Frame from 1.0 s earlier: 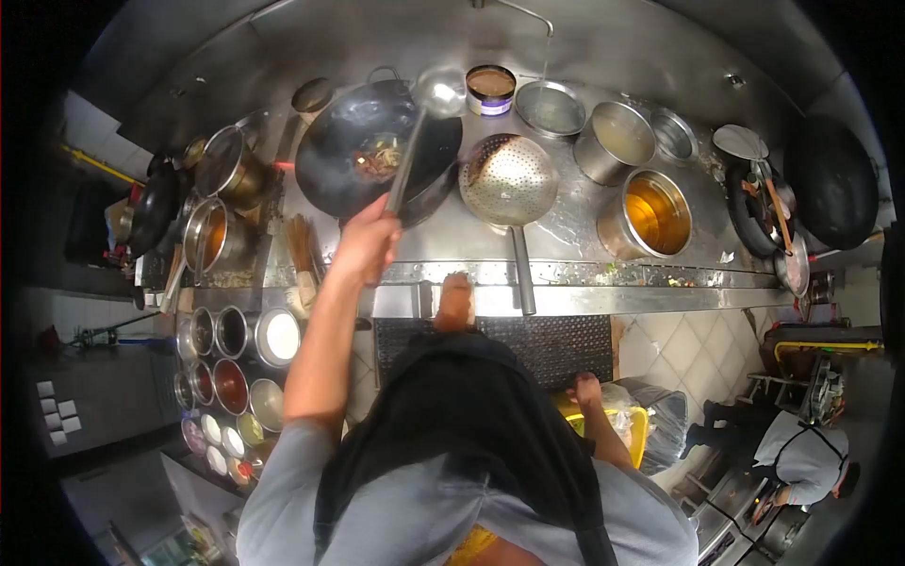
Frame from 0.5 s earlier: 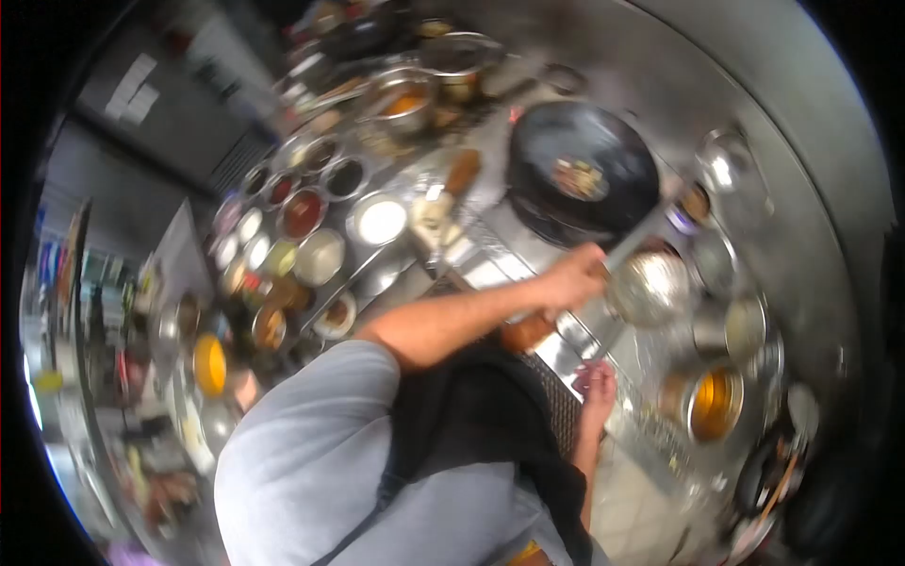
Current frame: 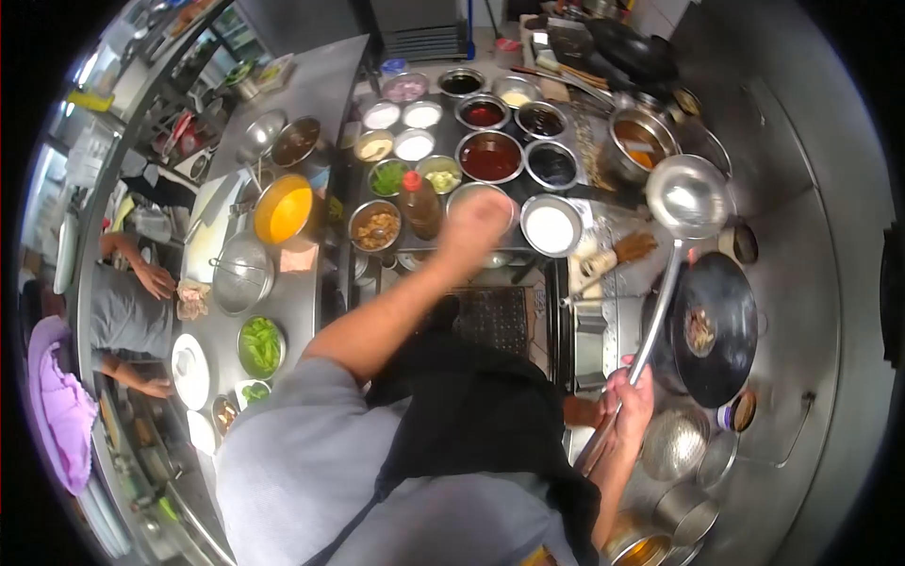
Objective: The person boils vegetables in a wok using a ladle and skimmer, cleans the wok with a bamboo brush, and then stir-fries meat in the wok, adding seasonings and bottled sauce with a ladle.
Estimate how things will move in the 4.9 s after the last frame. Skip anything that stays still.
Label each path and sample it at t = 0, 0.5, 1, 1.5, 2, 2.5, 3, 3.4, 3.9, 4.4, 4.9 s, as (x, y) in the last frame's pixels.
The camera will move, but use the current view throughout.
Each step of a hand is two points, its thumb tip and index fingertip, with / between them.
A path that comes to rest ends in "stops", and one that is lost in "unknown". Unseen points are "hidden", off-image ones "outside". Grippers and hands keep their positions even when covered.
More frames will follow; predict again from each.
long steel ladle with wooden handle: (665, 294) (488, 160) (463, 149) (460, 147) (439, 139) (451, 151) (449, 150) (427, 148) (437, 154) (423, 151) (631, 220)
small metal seasoning spoon: hidden (365, 147) (366, 102) (371, 112) (378, 99) (413, 107) (398, 98) (359, 134) (360, 142) (351, 124) hidden
left hand: (507, 219)/(508, 222) (363, 152)/(361, 149) (360, 99)/(363, 103) (356, 108)/(362, 112) (365, 96)/(369, 99) (406, 104)/(410, 106) (376, 96)/(383, 97) (353, 132)/(355, 135) (350, 137)/(354, 140) (346, 123)/(348, 125) (375, 165)/(382, 148)
right hand: (621, 373)/(627, 359) (484, 235)/(486, 225) (462, 205)/(465, 200) (456, 200)/(461, 198) (442, 174)/(445, 176) (452, 189)/(455, 190) (450, 187)/(453, 189) (436, 185)/(436, 185) (444, 194)/(446, 194) (435, 188)/(434, 189) (601, 277)/(608, 269)

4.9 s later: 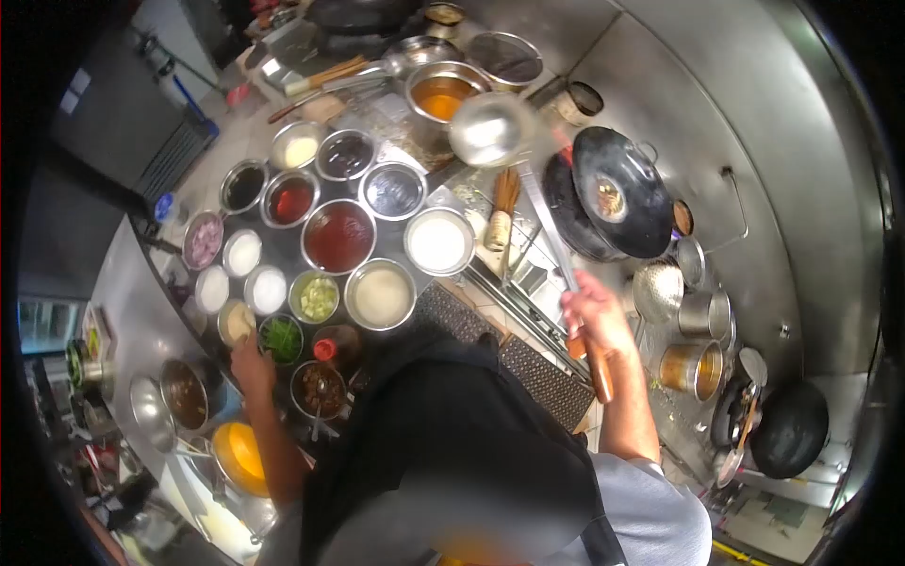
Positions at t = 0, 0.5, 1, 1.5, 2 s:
long steel ladle with wooden handle: (544, 219) (645, 234) (652, 244) (664, 244) (665, 248)
sauce bottle with red cap: (337, 345) (343, 348) (348, 343) (500, 242) (602, 175)
left hand: (265, 351)/(253, 331) (352, 362)/(317, 352) (361, 331)/(321, 346) (508, 264)/(474, 224) (611, 193)/(612, 170)
right hand: (564, 295)/(558, 277) (644, 259)/(648, 248) (655, 258)/(648, 253) (663, 277)/(663, 263) (666, 277)/(661, 264)

